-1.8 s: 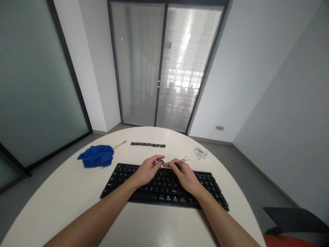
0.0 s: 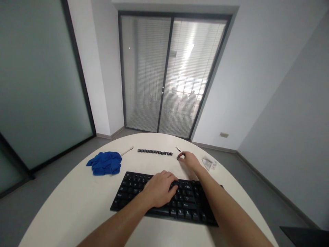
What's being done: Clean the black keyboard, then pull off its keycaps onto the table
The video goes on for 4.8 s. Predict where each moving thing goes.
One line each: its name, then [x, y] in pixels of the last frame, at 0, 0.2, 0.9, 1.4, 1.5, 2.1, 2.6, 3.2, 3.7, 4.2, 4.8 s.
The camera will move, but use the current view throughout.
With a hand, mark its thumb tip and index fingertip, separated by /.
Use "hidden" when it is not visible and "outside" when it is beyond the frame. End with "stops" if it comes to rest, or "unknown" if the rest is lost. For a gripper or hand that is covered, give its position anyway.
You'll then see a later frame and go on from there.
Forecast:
wire keycap puller: [181, 152] [179, 151] [184, 148] [207, 168] [206, 169] [201, 171] [200, 171] [200, 171] [198, 174] [199, 172] [199, 168]
right hand: [180, 159]/[179, 157] [178, 157]/[176, 155] [180, 148]/[181, 150] [204, 161]/[201, 168] [204, 162]/[203, 170] [199, 165]/[197, 172] [197, 166]/[195, 173] [196, 166]/[195, 174] [193, 174]/[193, 179] [196, 175]/[195, 181] [194, 169]/[191, 173]

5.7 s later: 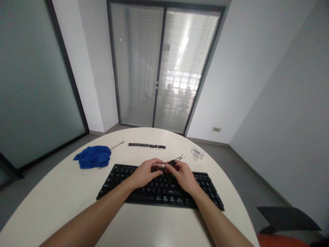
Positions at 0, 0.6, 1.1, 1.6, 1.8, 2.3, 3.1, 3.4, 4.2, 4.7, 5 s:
wire keycap puller: [172, 163] [173, 162] [173, 162] [173, 162] [173, 162] [175, 161] [175, 169] [174, 169] [177, 149] [174, 146] [173, 146]
black keycap: [161, 167] [161, 165] [160, 166] [160, 166] [160, 166] [160, 168] [162, 165] [162, 166] [171, 151] [169, 148] [169, 148]
left hand: [163, 173]/[166, 165] [164, 171]/[164, 166] [163, 172]/[163, 165] [162, 171]/[162, 165] [163, 172]/[163, 166] [162, 171]/[163, 168] [162, 167]/[159, 165] [164, 168]/[160, 166] [164, 177]/[165, 173] stops
right hand: [167, 165]/[165, 168] [167, 165]/[164, 163] [168, 163]/[165, 162] [168, 163]/[163, 160] [168, 163]/[164, 160] [170, 161]/[166, 163] [164, 169]/[163, 164] [164, 169]/[163, 164] [173, 153]/[173, 151] [172, 149]/[170, 148] [171, 149]/[170, 145]

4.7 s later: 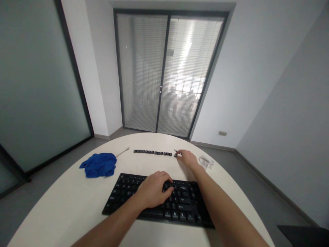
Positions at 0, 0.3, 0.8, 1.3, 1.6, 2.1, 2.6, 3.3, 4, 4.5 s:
wire keycap puller: [180, 154] [179, 153] [178, 153] [191, 153] [199, 168] [197, 172] [196, 172] [191, 175] [196, 173] [197, 171]
left hand: [172, 188]/[172, 185] [171, 188]/[172, 184] [171, 188]/[172, 185] [174, 191]/[176, 186] [166, 189]/[169, 187] [168, 187]/[169, 187] [168, 186]/[169, 186] [169, 187]/[169, 186] [168, 187]/[169, 185] [166, 180]/[168, 180]
right hand: [178, 157]/[177, 155] [178, 157]/[176, 152] [177, 157]/[175, 153] [189, 147]/[185, 155] [195, 158]/[194, 169] [188, 168]/[192, 177] [189, 166]/[192, 175] [184, 171]/[188, 180] [191, 175]/[191, 182] [192, 170]/[191, 176]

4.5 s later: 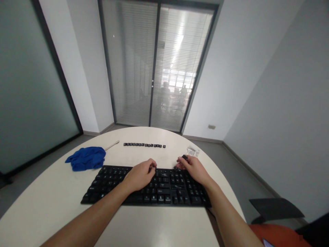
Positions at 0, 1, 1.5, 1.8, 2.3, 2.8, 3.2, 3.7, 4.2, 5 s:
wire keycap puller: [184, 158] [169, 163] [168, 163] [168, 163] [168, 163] [168, 163] [171, 161] [170, 167] [180, 154] [173, 143]
black keycap: [175, 168] [158, 169] [156, 168] [157, 168] [157, 168] [157, 167] [158, 166] [157, 164] [172, 154] [167, 147]
left hand: [154, 168]/[157, 168] [159, 173]/[161, 166] [159, 175]/[161, 165] [158, 174]/[159, 167] [157, 173]/[158, 165] [157, 172]/[159, 166] [158, 169]/[157, 166] [158, 167]/[155, 164] [160, 174]/[159, 170] [159, 174]/[159, 170]
right hand: [179, 158]/[178, 163] [163, 163]/[159, 165] [162, 164]/[158, 164] [163, 163]/[158, 164] [163, 163]/[158, 164] [163, 162]/[160, 164] [166, 160]/[162, 161] [159, 168]/[158, 163] [173, 156]/[172, 153] [170, 149]/[169, 146]

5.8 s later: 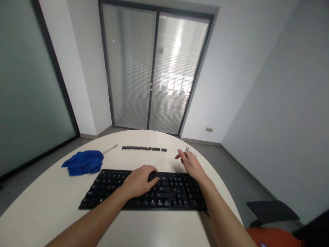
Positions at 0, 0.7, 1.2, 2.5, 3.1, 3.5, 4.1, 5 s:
wire keycap puller: [185, 156] [186, 164] [181, 163] [169, 164] [167, 166] [166, 167] [167, 167] [170, 166]
right hand: [179, 150]/[177, 159] [179, 161]/[182, 168] [177, 164]/[177, 168] [163, 165]/[163, 168] [161, 169]/[160, 169] [160, 171]/[160, 173] [162, 169]/[164, 173] [165, 165]/[161, 163]

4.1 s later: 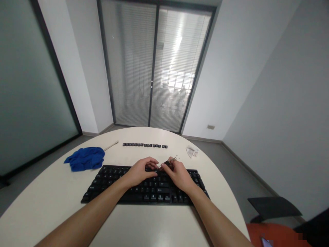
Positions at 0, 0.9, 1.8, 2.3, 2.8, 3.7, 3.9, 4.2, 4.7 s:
black keyboard: [148, 185] [148, 185] [148, 185] [148, 185] [148, 185] [148, 185] [148, 185] [147, 185] [160, 186]
wire keycap puller: [168, 163] [171, 161] [172, 166] [180, 159] [177, 150] [177, 145] [185, 138] [174, 156] [175, 170]
black keycap: [157, 167] [158, 167] [160, 164] [174, 160] [171, 150] [169, 147] stops
left hand: [157, 175]/[158, 165] [157, 170]/[159, 166] [158, 171]/[157, 165] [158, 172]/[158, 167] [158, 172]/[158, 168] [157, 172]/[158, 169] [156, 170]/[158, 169] [151, 165]/[156, 164] [155, 169]/[159, 166]
right hand: [162, 164]/[165, 169] [166, 161]/[162, 158] [163, 166]/[160, 162] [176, 160]/[175, 158] [174, 151]/[173, 150] [172, 145]/[173, 144] [182, 133]/[180, 138] [176, 145]/[169, 149] [170, 172]/[172, 169]

